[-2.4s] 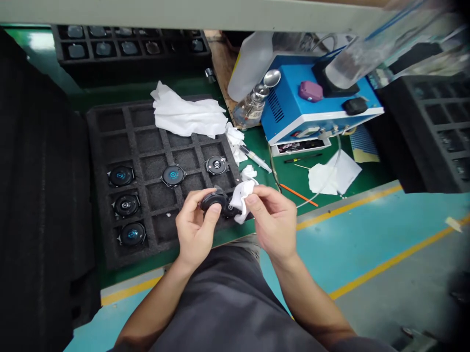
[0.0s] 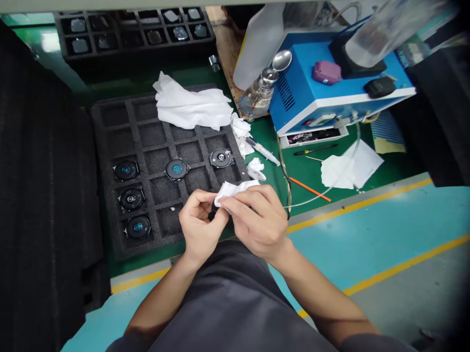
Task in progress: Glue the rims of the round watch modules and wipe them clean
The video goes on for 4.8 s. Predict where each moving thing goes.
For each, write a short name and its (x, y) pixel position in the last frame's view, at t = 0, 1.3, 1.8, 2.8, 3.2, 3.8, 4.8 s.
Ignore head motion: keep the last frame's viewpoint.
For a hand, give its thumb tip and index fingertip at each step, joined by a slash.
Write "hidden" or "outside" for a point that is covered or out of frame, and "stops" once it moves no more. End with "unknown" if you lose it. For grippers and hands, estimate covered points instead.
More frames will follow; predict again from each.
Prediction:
round black watch module: (214, 208) (221, 201) (217, 203) (214, 199) (202, 197) (216, 194) (197, 191)
small white wiping cloth: (232, 191) (250, 184) (229, 188) (225, 187) (239, 203) (241, 204) (225, 203)
left hand: (229, 203)/(221, 201) (229, 201)/(226, 193) (229, 203)/(224, 197) (221, 201)/(211, 205) (207, 200)/(191, 201) (221, 196)/(206, 187) (201, 189)/(191, 187)
right hand: (230, 202)/(218, 202) (250, 189)/(245, 189) (233, 197)/(224, 197) (228, 195)/(220, 196) (240, 196)/(235, 201) (328, 188)/(322, 181) (323, 170)/(323, 157)

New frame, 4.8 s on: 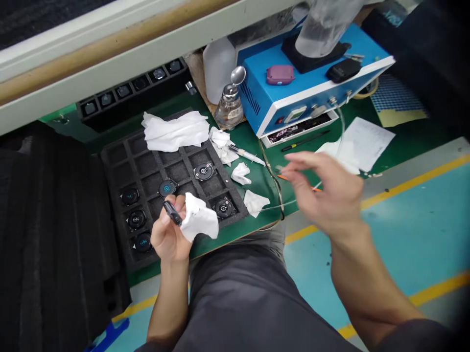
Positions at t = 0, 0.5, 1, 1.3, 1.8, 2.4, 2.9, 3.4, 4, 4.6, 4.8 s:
round black watch module: (173, 212) (181, 215) (187, 213) (197, 220) (202, 224) (187, 226) (200, 229) (201, 228) (200, 229) (195, 229) (195, 229)
small white wiping cloth: (199, 218) (206, 223) (229, 196) (212, 208) (221, 230) (214, 219) (213, 221) (216, 224) (216, 226) (216, 220) (215, 218)
left hand: (170, 212)/(172, 208) (178, 214)/(180, 209) (191, 215)/(180, 211) (202, 221)/(198, 216) (206, 225)/(198, 202) (191, 222)/(179, 201) (204, 227)/(193, 201) (207, 226)/(194, 200) (206, 225)/(190, 200) (194, 223)/(190, 200) (196, 226)/(193, 201)
right hand: (284, 174)/(278, 163) (232, 213)/(212, 213) (243, 204)/(236, 207) (228, 213)/(220, 218) (228, 218)/(222, 222) (232, 215)/(227, 219) (224, 224)/(219, 227) (224, 223)/(219, 226) (223, 221)/(215, 225) (229, 218)/(226, 225) (231, 214)/(228, 221)

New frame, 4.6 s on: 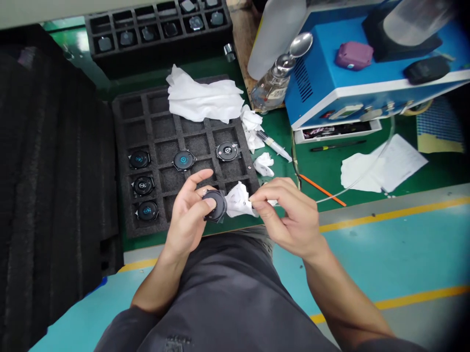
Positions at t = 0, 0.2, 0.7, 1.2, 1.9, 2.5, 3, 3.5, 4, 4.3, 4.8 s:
round black watch module: (214, 204) (213, 206) (228, 210) (217, 200) (219, 193) (221, 193) (220, 193) (219, 194) (211, 195) (211, 196) (213, 187)
small white wiping cloth: (239, 200) (238, 198) (240, 184) (238, 187) (237, 192) (237, 191) (235, 191) (236, 193) (237, 200) (239, 198) (259, 188)
thin wooden toothpick: hidden hidden (264, 180) (248, 171) hidden hidden hidden hidden hidden hidden (281, 183)
left hand: (216, 198)/(211, 173) (217, 202)/(214, 176) (235, 205)/(227, 181) (222, 193)/(212, 172) (224, 187)/(213, 168) (229, 189)/(214, 169) (229, 189)/(212, 170) (228, 191)/(212, 169) (211, 189)/(210, 169) (212, 191)/(210, 171) (216, 187)/(210, 178)
right hand: (255, 202)/(252, 207) (256, 198)/(253, 204) (275, 186)/(266, 182) (254, 170)/(241, 164) (244, 193)/(240, 194) (242, 194)/(239, 196) (241, 192)/(237, 195) (242, 194)/(234, 199) (251, 197)/(248, 201) (256, 194)/(252, 198) (284, 187)/(279, 177)

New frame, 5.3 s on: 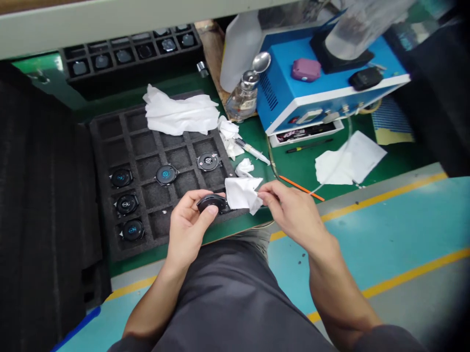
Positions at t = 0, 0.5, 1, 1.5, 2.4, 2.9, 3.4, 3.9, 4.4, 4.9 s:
round black watch module: (212, 203) (238, 200) (235, 200) (233, 200) (234, 201) (234, 201) (231, 200) (222, 198) (226, 202) (227, 202)
small white wiping cloth: (243, 194) (250, 189) (252, 192) (250, 192) (248, 192) (247, 195) (243, 207) (250, 198) (243, 200) (241, 196)
left hand: (219, 204)/(213, 195) (246, 202)/(243, 194) (244, 205)/(236, 198) (242, 205)/(234, 200) (242, 204)/(237, 200) (241, 204)/(237, 201) (239, 205)/(230, 201) (227, 203)/(221, 191) (232, 208)/(229, 199) (234, 207)/(232, 199)
right hand: (263, 193)/(260, 196) (278, 203)/(262, 189) (265, 203)/(258, 203) (259, 201)/(252, 202) (257, 201)/(249, 201) (256, 199)/(250, 200) (260, 207)/(255, 209) (272, 198)/(268, 202) (251, 204)/(247, 205) (250, 204)/(245, 204)

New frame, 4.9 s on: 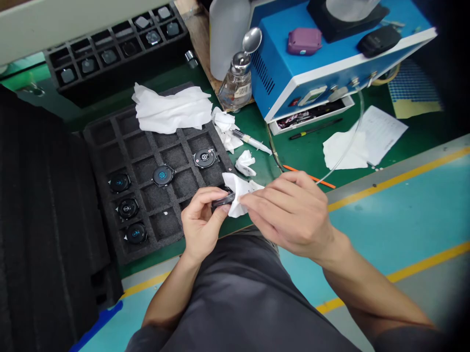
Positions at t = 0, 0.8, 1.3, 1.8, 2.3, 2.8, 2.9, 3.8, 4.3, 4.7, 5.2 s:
small white wiping cloth: (238, 194) (239, 198) (237, 199) (236, 202) (253, 194) (245, 195) (245, 194) (242, 191) (241, 192) (245, 196) (237, 195)
right hand: (248, 202)/(242, 201) (249, 199)/(243, 200) (246, 201)/(240, 201) (244, 207)/(237, 208) (277, 193)/(272, 198) (259, 198)/(255, 198) (256, 197)/(253, 198) (254, 195)/(249, 196) (249, 197)/(244, 197) (256, 200)/(247, 200) (244, 204)/(236, 204)

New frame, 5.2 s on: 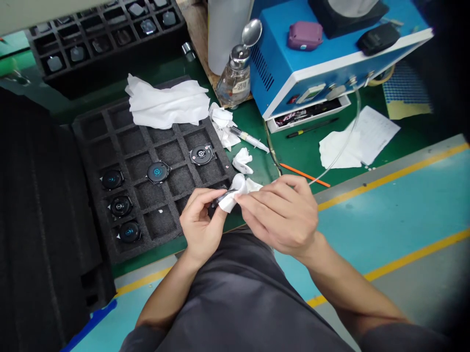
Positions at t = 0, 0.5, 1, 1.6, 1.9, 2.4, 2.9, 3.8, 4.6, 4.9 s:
round black watch module: (217, 202) (221, 196) (202, 191) (201, 191) (207, 195) (211, 199) (213, 201) (213, 201) (208, 205) (208, 199)
small white wiping cloth: (234, 193) (236, 191) (232, 183) (226, 176) (234, 176) (228, 178) (220, 183) (224, 187) (223, 191) (244, 180)
thin wooden toothpick: hidden hidden hidden (260, 171) (257, 170) (250, 169) (249, 169) (246, 169) hidden hidden
left hand: (231, 200)/(227, 192) (230, 200)/(221, 198) (210, 196)/(199, 192) (207, 195)/(196, 192) (211, 198)/(206, 195) (218, 202)/(214, 196) (221, 205)/(218, 193) (222, 208)/(219, 193) (225, 211)/(223, 194) (215, 203)/(209, 191)
right hand: (241, 203)/(233, 202) (249, 197)/(243, 199) (251, 187)/(242, 186) (254, 182)/(252, 183) (241, 180)/(241, 185) (241, 188)/(241, 187) (234, 195)/(232, 196) (236, 197)/(238, 198) (232, 208)/(228, 218) (264, 172)/(267, 172)

